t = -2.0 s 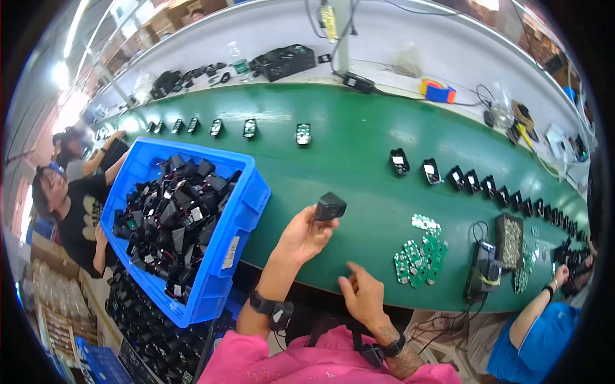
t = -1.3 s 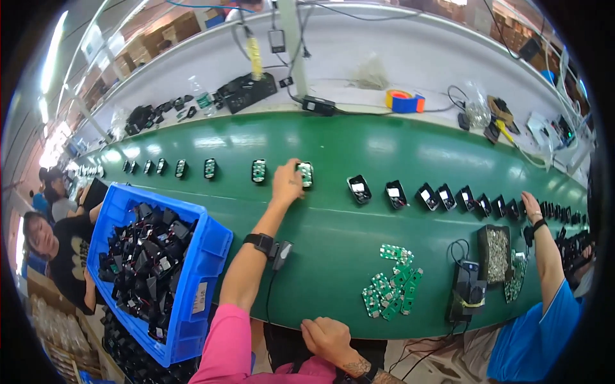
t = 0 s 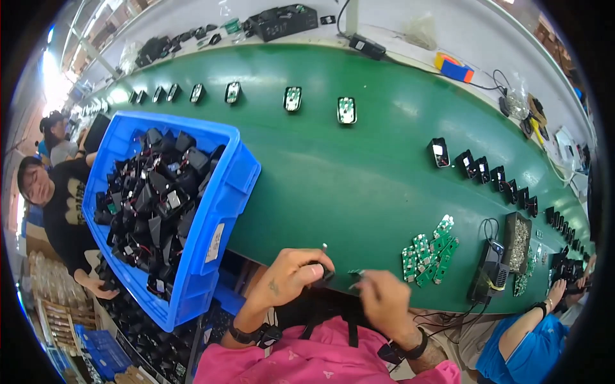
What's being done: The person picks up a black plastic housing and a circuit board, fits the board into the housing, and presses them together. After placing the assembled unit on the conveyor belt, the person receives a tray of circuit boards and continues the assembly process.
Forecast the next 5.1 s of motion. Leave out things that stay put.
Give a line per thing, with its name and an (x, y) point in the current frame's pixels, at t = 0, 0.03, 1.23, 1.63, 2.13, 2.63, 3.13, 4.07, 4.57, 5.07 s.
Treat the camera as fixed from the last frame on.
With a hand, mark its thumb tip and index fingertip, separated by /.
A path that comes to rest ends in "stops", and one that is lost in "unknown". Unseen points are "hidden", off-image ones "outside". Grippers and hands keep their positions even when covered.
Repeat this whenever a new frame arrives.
black plastic housing: (320, 273) (322, 281) (341, 275) (344, 280) (346, 280) (354, 280) (355, 282) (359, 286) (356, 285) (348, 289)
green circuit board: (357, 274) (364, 272) (354, 283) (347, 290) (349, 288) (353, 289) (357, 287) (360, 300) (360, 297) (355, 296)
left hand: (319, 269)/(327, 268) (323, 278)/(329, 278) (342, 299)/(348, 256) (344, 304)/(349, 260) (342, 297)/(351, 263) (351, 298)/(353, 265) unknown
right hand: (358, 287)/(361, 278) (367, 282)/(368, 273) (367, 296)/(363, 286) (365, 299)/(356, 291) (369, 290)/(358, 282) (361, 291)/(359, 288) (356, 298)/(351, 292) (367, 310)/(369, 310) (364, 304)/(366, 305) (371, 293)/(371, 292)

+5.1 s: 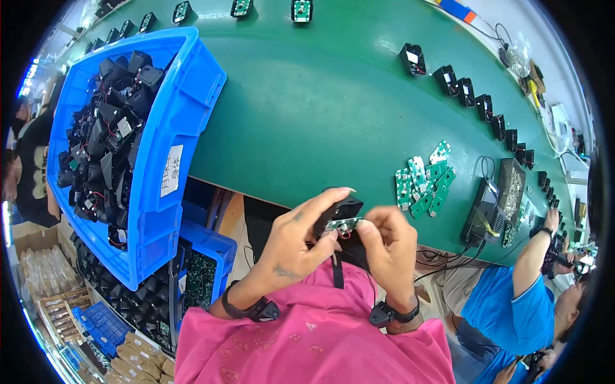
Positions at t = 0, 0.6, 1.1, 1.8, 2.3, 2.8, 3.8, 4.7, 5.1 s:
black plastic housing: (338, 215) (344, 213) (349, 201) (345, 199) (343, 202) (342, 199) (328, 56) (316, 17) (316, 17)
black plastic housing: (413, 60) (413, 60) (413, 60) (413, 60) (413, 60) (413, 60) (413, 60) (411, 46) (383, 114)
green circuit board: (344, 226) (356, 231) (345, 226) (344, 206) (342, 205) (341, 202) (328, 57) (316, 17) (316, 17)
green circuit board: hidden hidden hidden hidden hidden hidden hidden (400, 187) (368, 205)
left hand: (329, 233)/(343, 191) (341, 237)/(346, 191) (341, 213)/(345, 180) (328, 215)/(334, 174) (330, 205)/(335, 181) (331, 203)/(336, 176) (323, 57)/(324, 44) (395, 69)/(376, 34) (370, 141)/(354, 98)
right hand: (363, 222)/(362, 221) (365, 224)/(363, 237) (348, 229)/(355, 238) (352, 206)/(356, 220) (347, 205)/(351, 185) (348, 198)/(348, 177) (339, 206)/(341, 199) (389, 207)/(402, 194) (356, 220)/(373, 194)

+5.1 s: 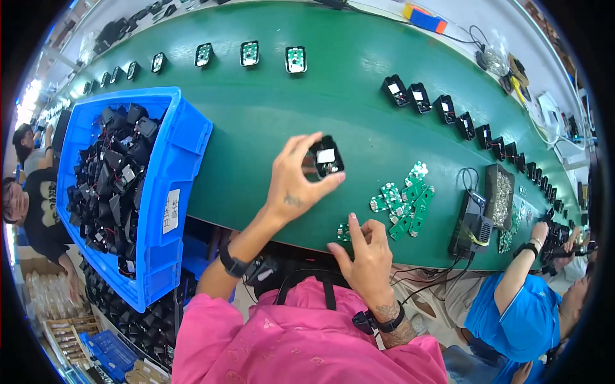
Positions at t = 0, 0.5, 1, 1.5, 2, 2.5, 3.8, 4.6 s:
black plastic housing: (327, 157) (311, 232) (333, 246) (351, 232) (350, 228) (366, 242) hidden (333, 247)
green circuit board: (347, 232) (368, 236) (373, 232) (346, 244) (352, 240) (359, 252) hidden (362, 241)
left hand: (339, 175)/(322, 136) (332, 237)/(329, 235) (357, 248)/(329, 253) (347, 265)/(356, 215) (346, 247)/(348, 208) (359, 260)/(362, 222) (354, 265)/(354, 227) (346, 257)/(354, 225)
right hand: (338, 247)/(350, 222) (378, 246)/(381, 239) (384, 246)/(386, 239) (366, 254)/(359, 247) (370, 254)/(367, 241) (373, 254)/(369, 251) (363, 263)/(364, 266) (373, 230)/(374, 241)

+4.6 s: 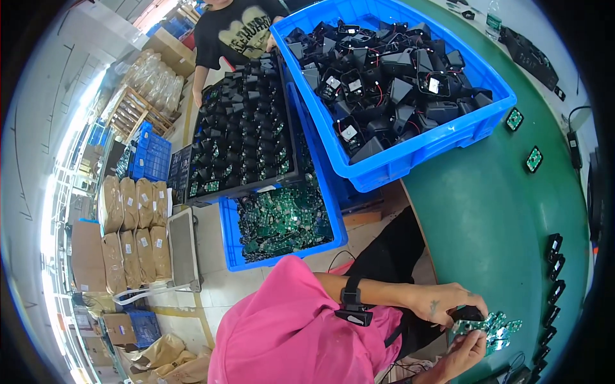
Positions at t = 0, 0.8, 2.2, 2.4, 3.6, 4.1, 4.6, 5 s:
black plastic housing: (467, 315) (470, 310) (469, 303) (472, 303) (544, 172) (536, 155) (538, 157) (529, 144)
green circuit board: (468, 327) (460, 326) (469, 304) (472, 304) (545, 171) (535, 153) (538, 155) (530, 144)
black tray of assembled units: (240, 130) (240, 130) (240, 130) (240, 130) (240, 130) (240, 130) (240, 130) (232, 141)
left hand: (453, 327)/(482, 315) (456, 316)/(487, 306) (451, 302)/(466, 290) (455, 301)/(470, 289) (321, 242)/(310, 234) (317, 243)/(309, 242) (322, 240)/(313, 239) (237, 188)/(253, 187)
right hand: (477, 328)/(465, 334) (469, 326)/(458, 332) (462, 305)/(472, 294) (464, 304)/(475, 291) (535, 172)/(551, 164) (531, 164)/(546, 158) (532, 166)/(544, 160) (344, 232)/(345, 230)

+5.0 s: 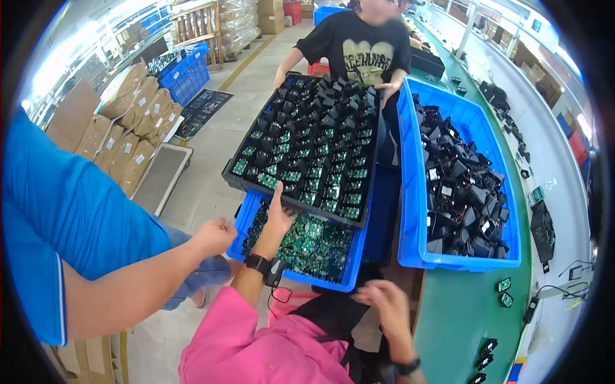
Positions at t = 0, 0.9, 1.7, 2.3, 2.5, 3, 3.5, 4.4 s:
black tray of assembled units: (309, 144) (312, 139) (312, 121) (307, 118) (311, 123) (316, 121) (316, 126) (323, 125)
left hand: (281, 184)/(287, 190) (280, 188)/(283, 193) (270, 166)/(275, 173) (267, 158)/(275, 163) (268, 161)/(276, 165) (283, 163)/(295, 179) (269, 157)/(287, 163) (249, 141)/(274, 143)
right hand: (374, 290)/(370, 287) (349, 216)/(347, 212) (355, 197)/(351, 199) (359, 186)/(355, 190) (361, 188)/(356, 191) (361, 189)/(357, 194) (354, 190)/(352, 195) (368, 160)/(348, 164)

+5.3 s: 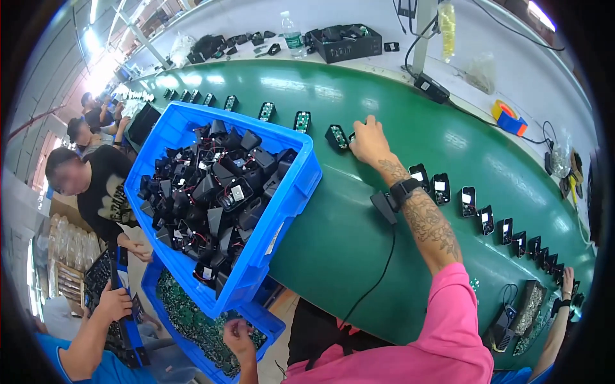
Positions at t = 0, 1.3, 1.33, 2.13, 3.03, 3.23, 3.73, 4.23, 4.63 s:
black plastic housing: (419, 178) hidden hidden (364, 290) (340, 342) (343, 335) (375, 329) (349, 321) (361, 331)
green circuit board: hidden hidden hidden hidden hidden hidden (465, 297) (436, 314) (403, 329)
left hand: (238, 322)/(241, 324) (270, 322)/(270, 323) (272, 322)/(272, 323) (350, 306)/(343, 279) (339, 346)/(345, 325) (341, 345)/(348, 314) (372, 343)/(385, 311) (351, 339)/(357, 303) (370, 347)/(374, 311)
right hand: (358, 143)/(357, 131) (361, 158)/(366, 129) (363, 158)/(369, 128) (387, 301)/(355, 267) (366, 353)/(371, 347) (441, 318)/(454, 307) (467, 303)/(470, 287) (459, 305)/(456, 298) (399, 323)/(387, 325)

